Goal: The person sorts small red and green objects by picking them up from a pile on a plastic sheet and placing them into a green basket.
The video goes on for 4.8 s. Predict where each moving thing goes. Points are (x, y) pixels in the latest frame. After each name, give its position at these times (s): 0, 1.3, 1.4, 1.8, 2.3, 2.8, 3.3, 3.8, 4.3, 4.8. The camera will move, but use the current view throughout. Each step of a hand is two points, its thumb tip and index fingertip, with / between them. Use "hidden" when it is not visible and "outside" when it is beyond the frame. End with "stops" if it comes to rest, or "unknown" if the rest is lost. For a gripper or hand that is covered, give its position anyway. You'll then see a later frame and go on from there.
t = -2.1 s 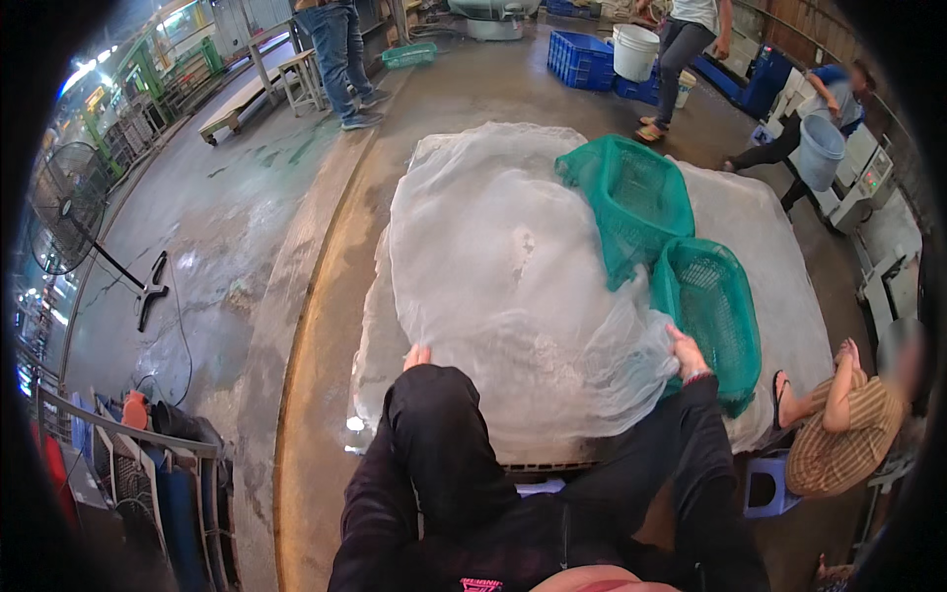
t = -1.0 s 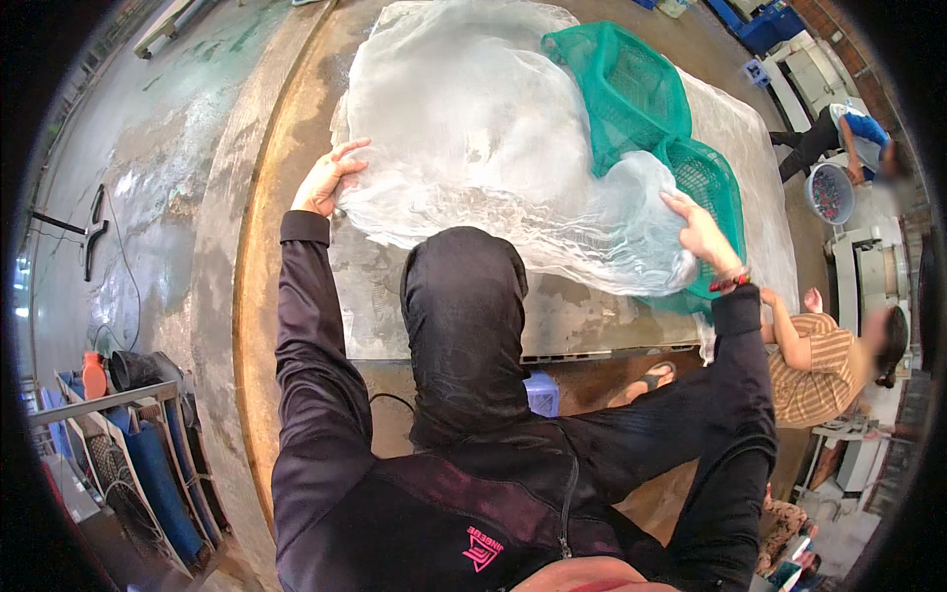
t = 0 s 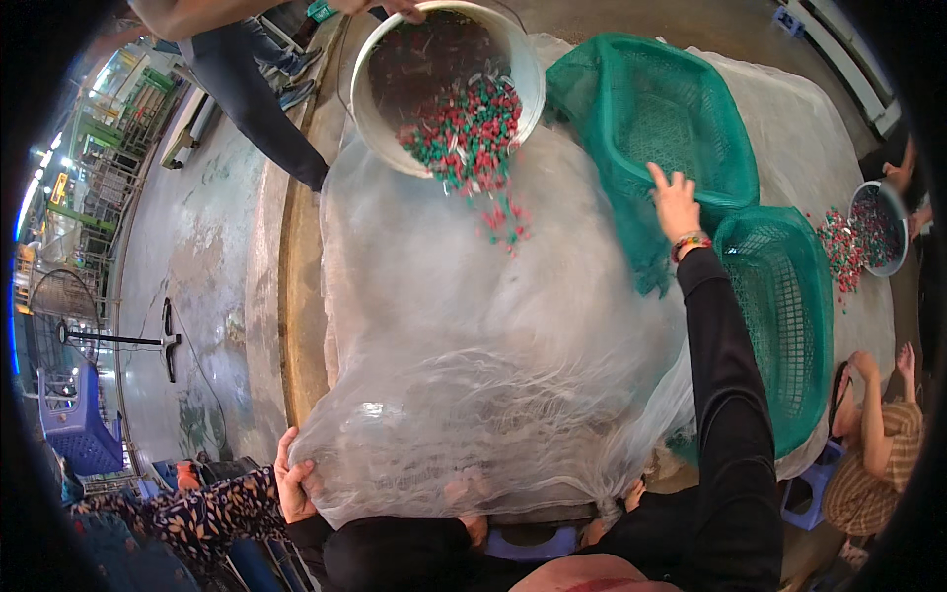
white mesh sheet: (481, 318) (477, 411) (482, 412) (478, 420) (476, 409) (471, 392) (489, 397) (482, 360) (490, 335) (504, 337)
left hand: (313, 469)/(298, 430) (250, 487)/(238, 455) (255, 499)/(245, 466) (260, 498)/(263, 479) (301, 503)/(311, 481) (312, 506)/(321, 484) (313, 503)/(322, 481) (324, 501)/(327, 481) (371, 486)/(372, 473) (326, 432)/(317, 407)
right hand: (658, 199)/(653, 166) (799, 420)/(799, 403) (809, 427)/(803, 408) (777, 444)/(763, 433) (750, 434)/(745, 437) (714, 436)/(719, 432) (691, 451)/(678, 434) (695, 438)/(699, 431) (691, 428)/(684, 398) (734, 401)/(761, 372)

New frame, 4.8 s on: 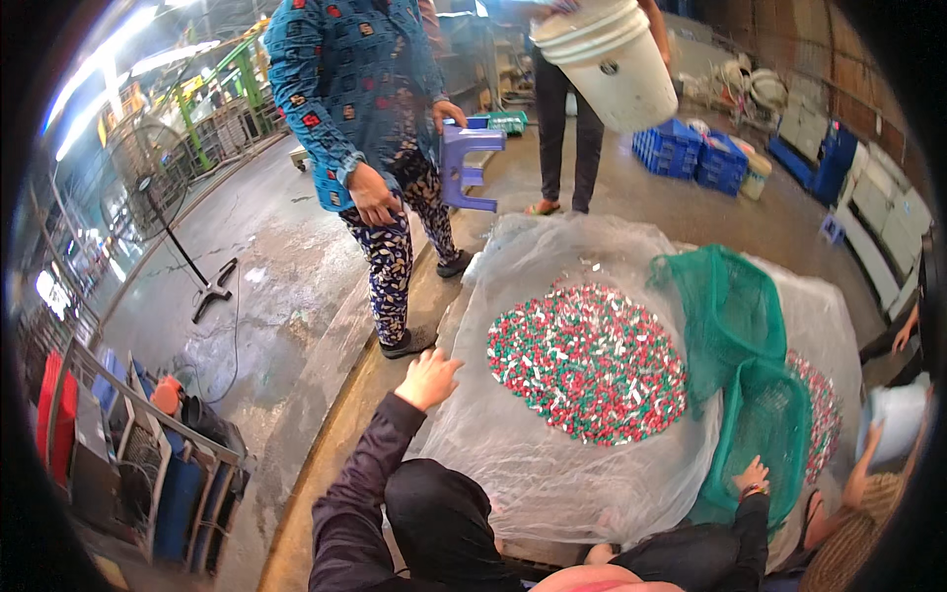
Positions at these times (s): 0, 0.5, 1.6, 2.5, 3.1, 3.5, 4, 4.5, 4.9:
left hand: (459, 388)/(463, 367) (548, 402)/(560, 395) (564, 417)/(578, 391) (563, 421)/(569, 425) (586, 461)/(566, 451) (568, 452)/(557, 452) (579, 454)/(564, 455) (586, 448)/(576, 452) (576, 450)/(564, 446)
right hand: (738, 476)/(760, 457) (735, 475)/(737, 487) (629, 442)/(623, 401) (599, 433)/(594, 430) (628, 456)/(628, 458) (588, 447)/(596, 451) (601, 447)/(599, 451) (621, 447)/(623, 442) (606, 459)/(615, 452)

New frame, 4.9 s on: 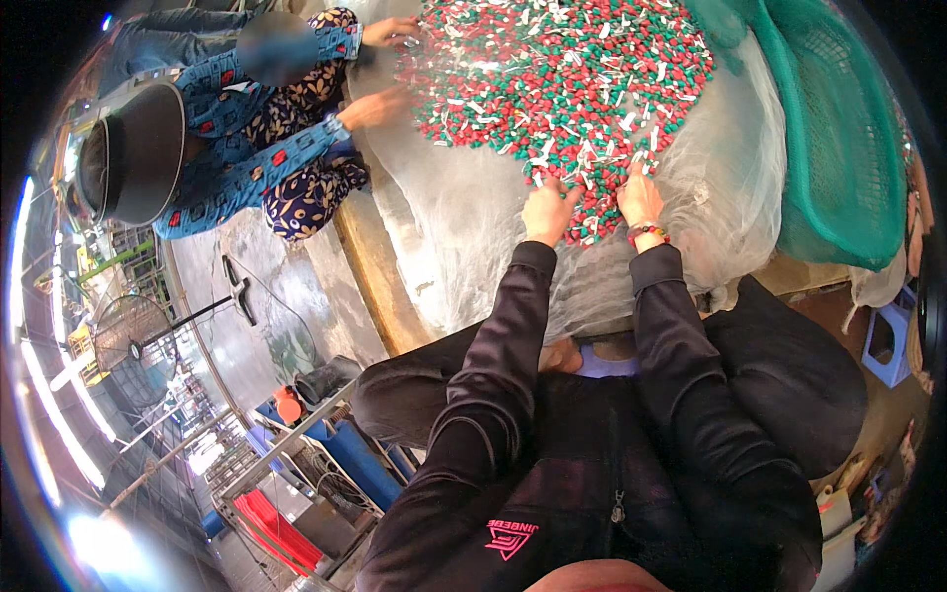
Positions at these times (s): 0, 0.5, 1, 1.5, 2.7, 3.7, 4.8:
small handful of silvery metal pieces: hidden (613, 194) (626, 185) (641, 176) hidden (632, 193) hidden
left hand: (579, 193)/(562, 193) (538, 186)/(536, 194) (578, 219)/(557, 216) (584, 178)/(580, 185) (584, 197)/(577, 186) (548, 183)/(555, 192) (517, 158)/(518, 171)
right hand: (624, 183)/(631, 168) (598, 166)/(608, 173) (609, 201)/(614, 195) (632, 150)/(635, 159) (606, 181)/(600, 171) (608, 173)/(607, 176) (582, 129)/(597, 132)

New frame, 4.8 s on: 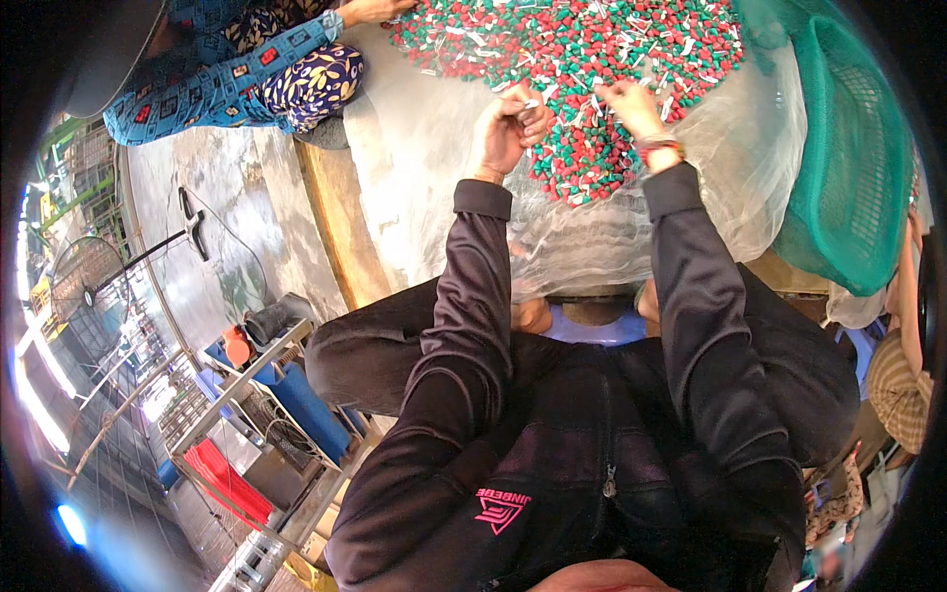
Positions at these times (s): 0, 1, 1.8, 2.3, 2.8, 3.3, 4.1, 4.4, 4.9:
small handful of silvery metal pieces: hidden (670, 135) (831, 162) stops
left hand: (525, 99)/(523, 113) (594, 109)/(591, 94) (578, 195)/(568, 187) (560, 149)/(560, 169) (549, 157)/(559, 155) (579, 176)/(568, 176) (580, 180)/(563, 181) (567, 160)/(561, 169) (567, 197)/(556, 193)
right hand: (595, 85)/(608, 91) (689, 108)/(653, 111) (780, 130)/(762, 104) (626, 196)/(635, 158) (611, 185)/(609, 165) (614, 180)/(609, 163) (622, 179)/(623, 165) (614, 166)/(620, 165) (636, 169)/(637, 168)

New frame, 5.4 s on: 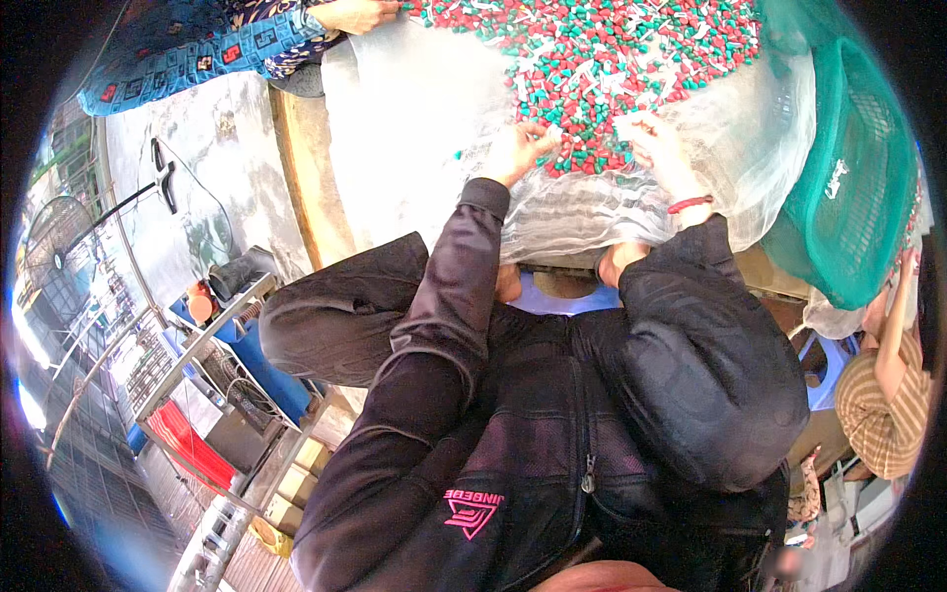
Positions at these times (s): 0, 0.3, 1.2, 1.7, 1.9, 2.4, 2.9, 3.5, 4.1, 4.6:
larger handful of silvery metal pieces: (639, 142) (653, 129) hidden hidden hidden hidden hidden (636, 114) (592, 106) hidden
left hand: (559, 138)/(551, 139) (526, 103)/(535, 125) (531, 108)/(545, 118) (557, 112)/(563, 96) (551, 102)/(553, 89) (525, 78)/(509, 83) (513, 73)/(518, 84) (539, 98)/(526, 97) (452, 77)/(452, 75) (526, 87)/(514, 90)
right hand: (629, 134)/(628, 133) (645, 105)/(640, 121) (603, 130)/(605, 132) (572, 151)/(581, 142) (582, 145)/(584, 135) (581, 151)/(575, 139) (577, 155)/(573, 146) (623, 90)/(620, 96) (587, 100)/(592, 104) (582, 106)/(579, 99)

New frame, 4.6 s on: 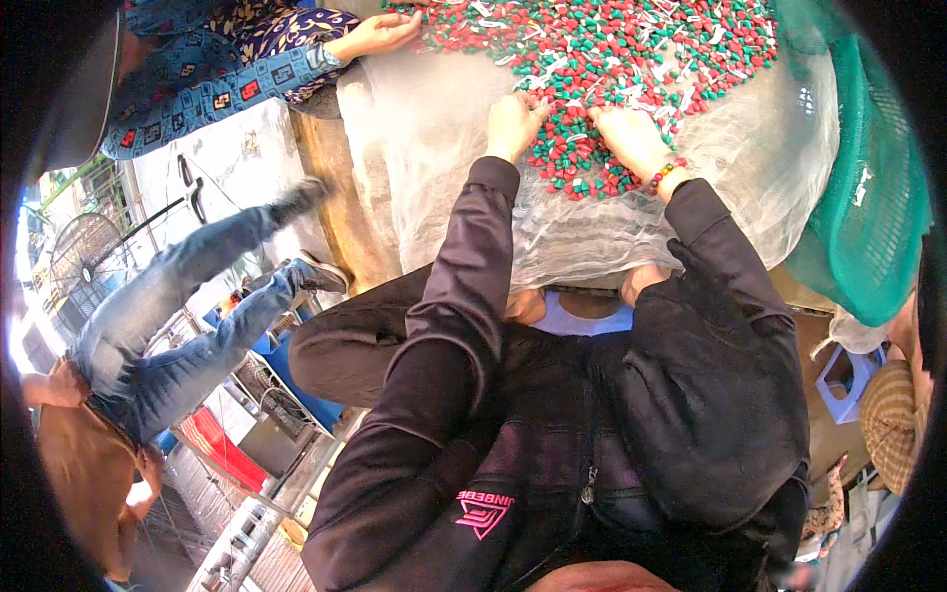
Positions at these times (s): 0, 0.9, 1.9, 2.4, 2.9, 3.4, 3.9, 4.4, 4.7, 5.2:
larger handful of silvery metal pieces: hidden hidden hidden (693, 146) (658, 145) (679, 152) (914, 274) (857, 215) stops
left hand: (547, 106)/(535, 108) (513, 120)/(520, 124) (566, 131)/(552, 126) (612, 105)/(623, 113) (600, 134)/(590, 131) (689, 165)/(688, 140) (612, 109)/(594, 70) (564, 119)/(560, 105) (554, 116)/(546, 102) (536, 100)/(530, 98)
right hand: (604, 124)/(601, 116) (645, 96)/(651, 87) (639, 112)/(637, 109) (679, 131)/(678, 136) (653, 142)/(653, 143) (690, 139)/(672, 125) (919, 251)/(917, 239) (704, 113)/(696, 80) (619, 135)/(606, 114) (601, 121)/(596, 108)

